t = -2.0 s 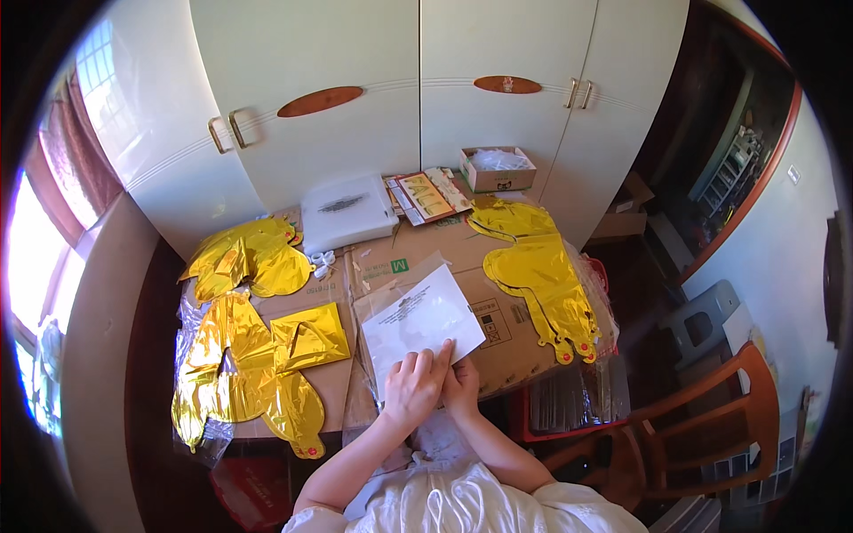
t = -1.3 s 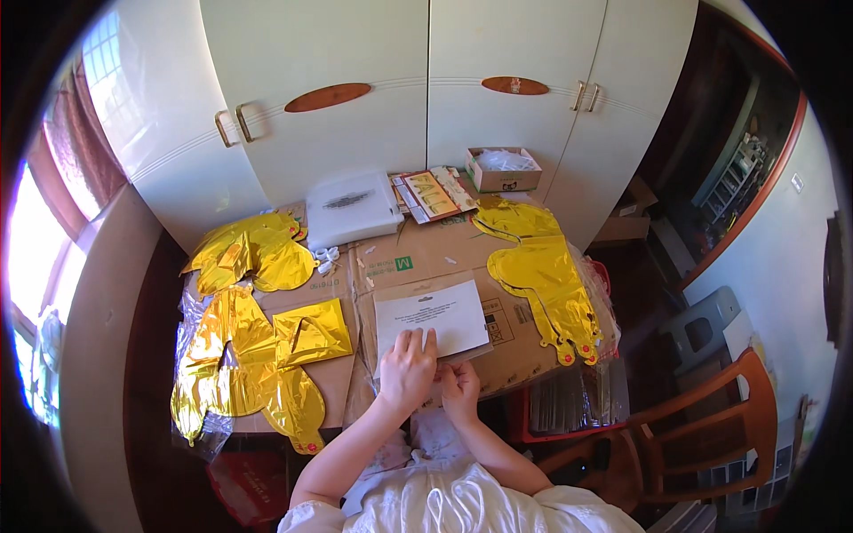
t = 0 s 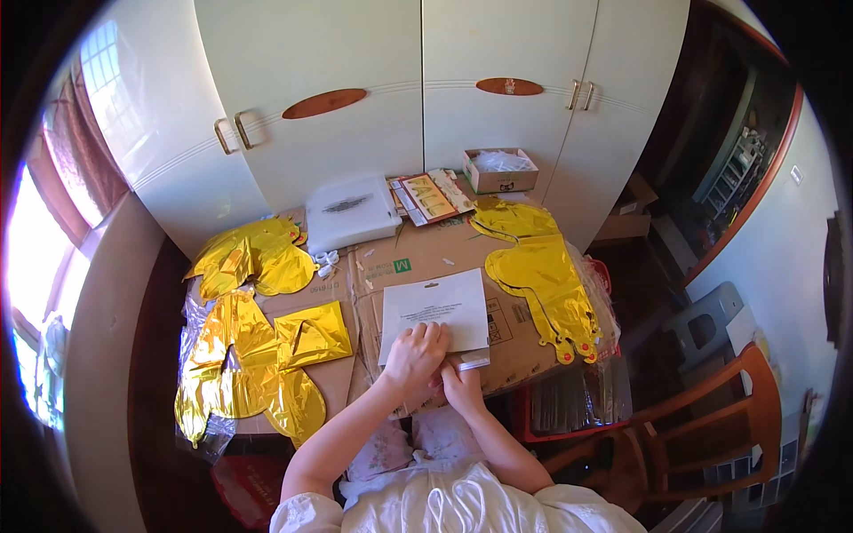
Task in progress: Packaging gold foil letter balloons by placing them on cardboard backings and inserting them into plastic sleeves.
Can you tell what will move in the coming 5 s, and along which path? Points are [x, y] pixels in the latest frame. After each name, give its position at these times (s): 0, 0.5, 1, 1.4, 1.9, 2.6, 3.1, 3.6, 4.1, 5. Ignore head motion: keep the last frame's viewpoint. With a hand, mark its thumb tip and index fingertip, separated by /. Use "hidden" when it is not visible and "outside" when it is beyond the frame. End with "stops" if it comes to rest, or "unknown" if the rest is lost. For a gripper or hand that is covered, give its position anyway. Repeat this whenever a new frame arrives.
folded gold foil balloon bundle: [313, 336] [313, 336] [313, 336] [313, 336] [314, 343] [315, 351] [311, 356] [314, 384] [319, 398] [380, 383]
left hand: [434, 349]/[440, 329] [441, 364]/[439, 342] [454, 407]/[442, 354] [303, 357]/[288, 343] [323, 397]/[330, 384] [322, 364]/[320, 354] [314, 377]/[311, 364] [309, 410]/[312, 395] [306, 428]/[308, 409] [370, 408]/[374, 391]
right hand: [441, 359]/[432, 370] [442, 367]/[435, 386] [445, 375]/[444, 344] [413, 376]/[407, 345] [323, 333]/[314, 311] [335, 343]/[327, 322] [399, 357]/[394, 329] [438, 374]/[438, 359] [438, 372]/[439, 349] [444, 364]/[436, 349]

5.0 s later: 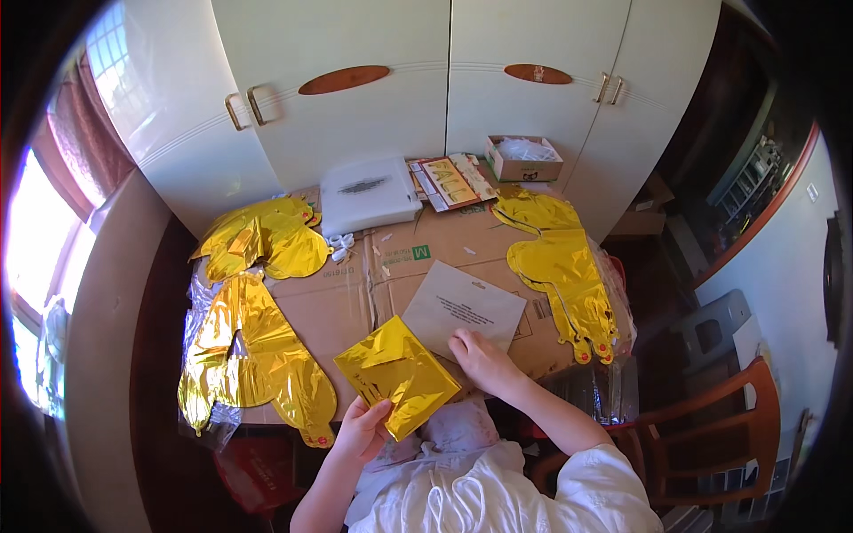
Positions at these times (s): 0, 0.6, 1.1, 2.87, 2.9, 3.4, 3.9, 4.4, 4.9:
folded gold foil balloon bundle: [397, 376] [425, 376] [427, 367] [456, 321] [456, 321] [460, 327] stops
left hand: [385, 401]/[390, 383] [414, 399]/[419, 386] [418, 384]/[423, 370] [431, 362]/[440, 354] [427, 363]/[433, 351] [446, 331]/[444, 297] [448, 334]/[443, 298] [443, 376]/[436, 312] [443, 372]/[435, 314]
right hand: [463, 357]/[455, 341] [460, 333]/[462, 331] [459, 338]/[461, 337] [461, 361]/[459, 356] [461, 362]/[459, 357] [469, 359]/[469, 347] [458, 355]/[473, 310] [503, 365]/[506, 359] [505, 378]/[505, 365]

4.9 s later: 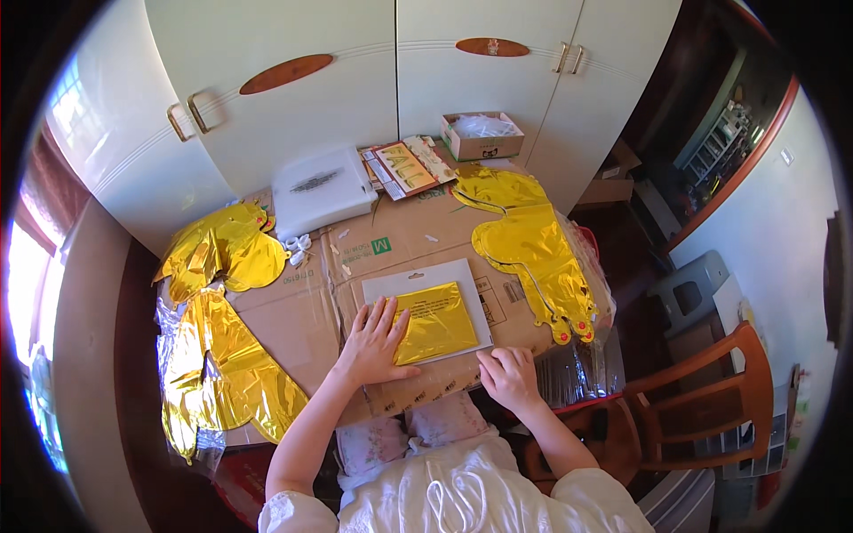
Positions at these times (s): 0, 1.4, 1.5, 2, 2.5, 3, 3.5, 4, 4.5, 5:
small white ribbon coil: hidden [299, 257] [294, 253] [282, 257] [393, 382] [402, 378] [406, 381] [414, 374] [417, 355] hidden
left hand: [418, 368]/[402, 309] [342, 290]/[336, 275] [307, 271]/[305, 265] [280, 260]/[281, 260] [384, 386]/[385, 378] [399, 392]/[401, 381] [416, 393]/[415, 380] [412, 390]/[413, 378] [423, 379]/[417, 354] [458, 387]/[428, 349]
right hand: [483, 368]/[481, 354] [474, 363]/[474, 349] [474, 363]/[473, 352] [447, 364]/[441, 347] [445, 357]/[438, 345] [447, 354]/[438, 344] [443, 355]/[435, 343] [442, 345]/[441, 341] stops

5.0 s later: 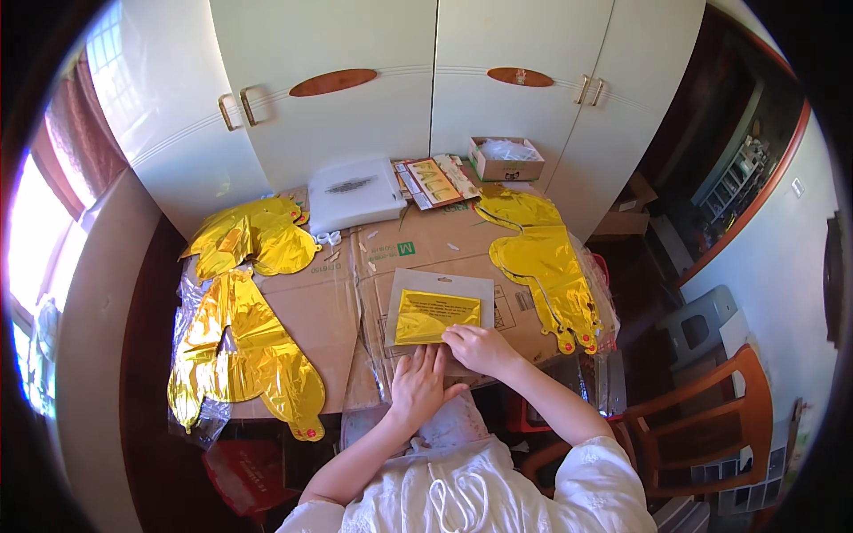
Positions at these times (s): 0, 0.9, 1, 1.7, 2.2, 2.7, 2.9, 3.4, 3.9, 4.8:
left hand: [465, 385]/[441, 346] [458, 387]/[438, 348] [465, 384]/[442, 347] [424, 345]/[423, 319] [423, 384]/[419, 366] [432, 385]/[424, 359] [443, 386]/[429, 356] [455, 378]/[432, 357] [441, 384]/[421, 368] [444, 333]/[434, 297]
right hand: [454, 344]/[451, 337] [453, 346]/[451, 339] [452, 347]/[450, 339] [450, 368]/[450, 342] [449, 358]/[447, 342] [449, 357]/[447, 344] [448, 359]/[447, 343] [452, 355]/[445, 341] [451, 360]/[443, 344] [448, 336]/[457, 298]

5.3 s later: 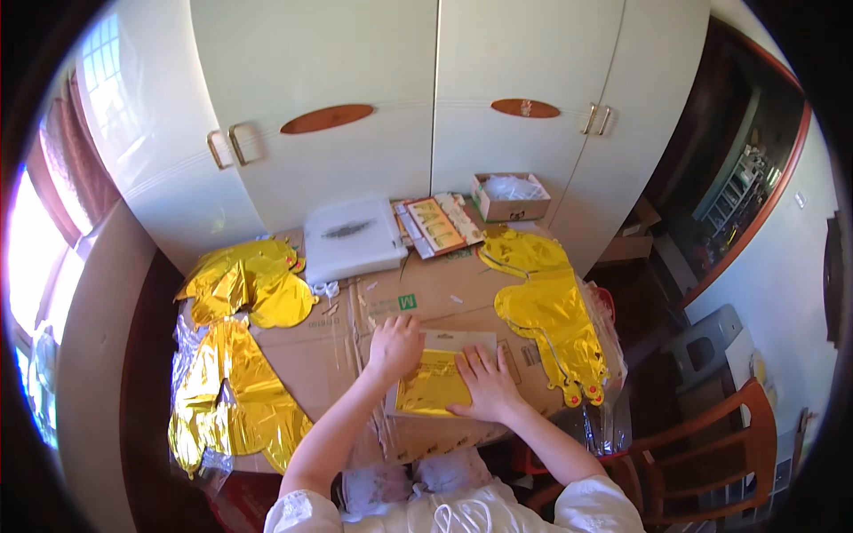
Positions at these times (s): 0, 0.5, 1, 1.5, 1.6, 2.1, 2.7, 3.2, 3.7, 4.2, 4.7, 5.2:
thin clear plastic straw: hidden hidden [453, 255] hidden hidden hidden [370, 421] [370, 412] [385, 420] [389, 413] hidden hidden
left hand: [424, 338]/[418, 322] [429, 254]/[427, 252] [452, 271]/[450, 270] [378, 399]/[380, 391] [372, 424]/[374, 417] [409, 505]/[411, 496] [389, 445]/[382, 450] [389, 422]/[378, 417] [390, 433]/[382, 431] [389, 415]/[380, 416] [398, 423]/[394, 417] [480, 419]/[495, 402]
right hand: [450, 406]/[460, 355] [448, 406]/[458, 360] [449, 406]/[458, 360] [425, 423]/[418, 394] [422, 422]/[414, 396] [426, 417]/[417, 396] [423, 412]/[415, 396] [424, 418]/[413, 398] [424, 420]/[413, 399] [426, 418]/[414, 399] [432, 406]/[417, 391] [495, 433]/[497, 427]

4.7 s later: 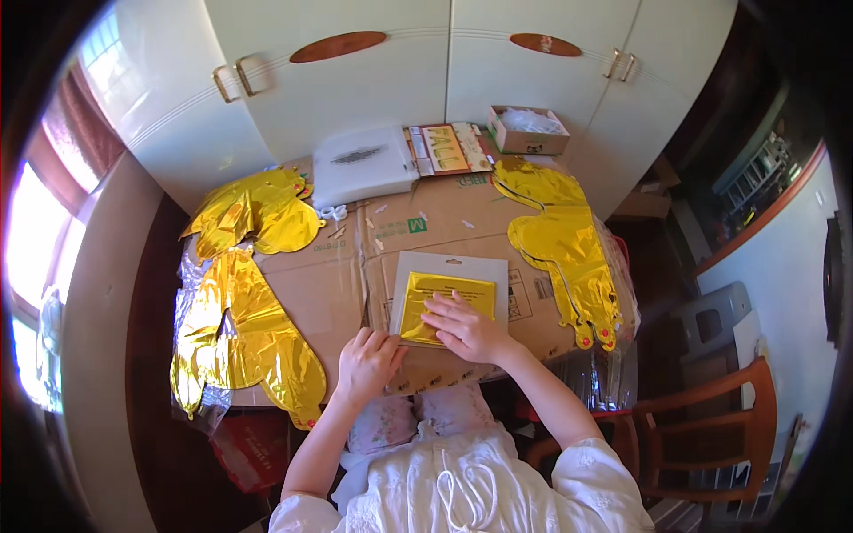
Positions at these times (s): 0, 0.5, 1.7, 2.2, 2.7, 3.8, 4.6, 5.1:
thin adhesive liner strip: hidden [498, 360] [431, 436] [506, 354] hidden hidden hidden hidden
left hand: [403, 351]/[400, 344] [489, 352]/[506, 335] [506, 342]/[524, 321] [470, 318]/[478, 282] [405, 360]/[404, 333] [458, 387]/[451, 351] [458, 388]/[451, 352] [392, 396]/[396, 360]
right hand: [440, 334]/[426, 316] [503, 370]/[507, 363] [439, 469]/[439, 464] [564, 320]/[564, 328] [498, 336]/[495, 318] [483, 353]/[484, 347] [481, 352]/[484, 347] [475, 390]/[466, 352]

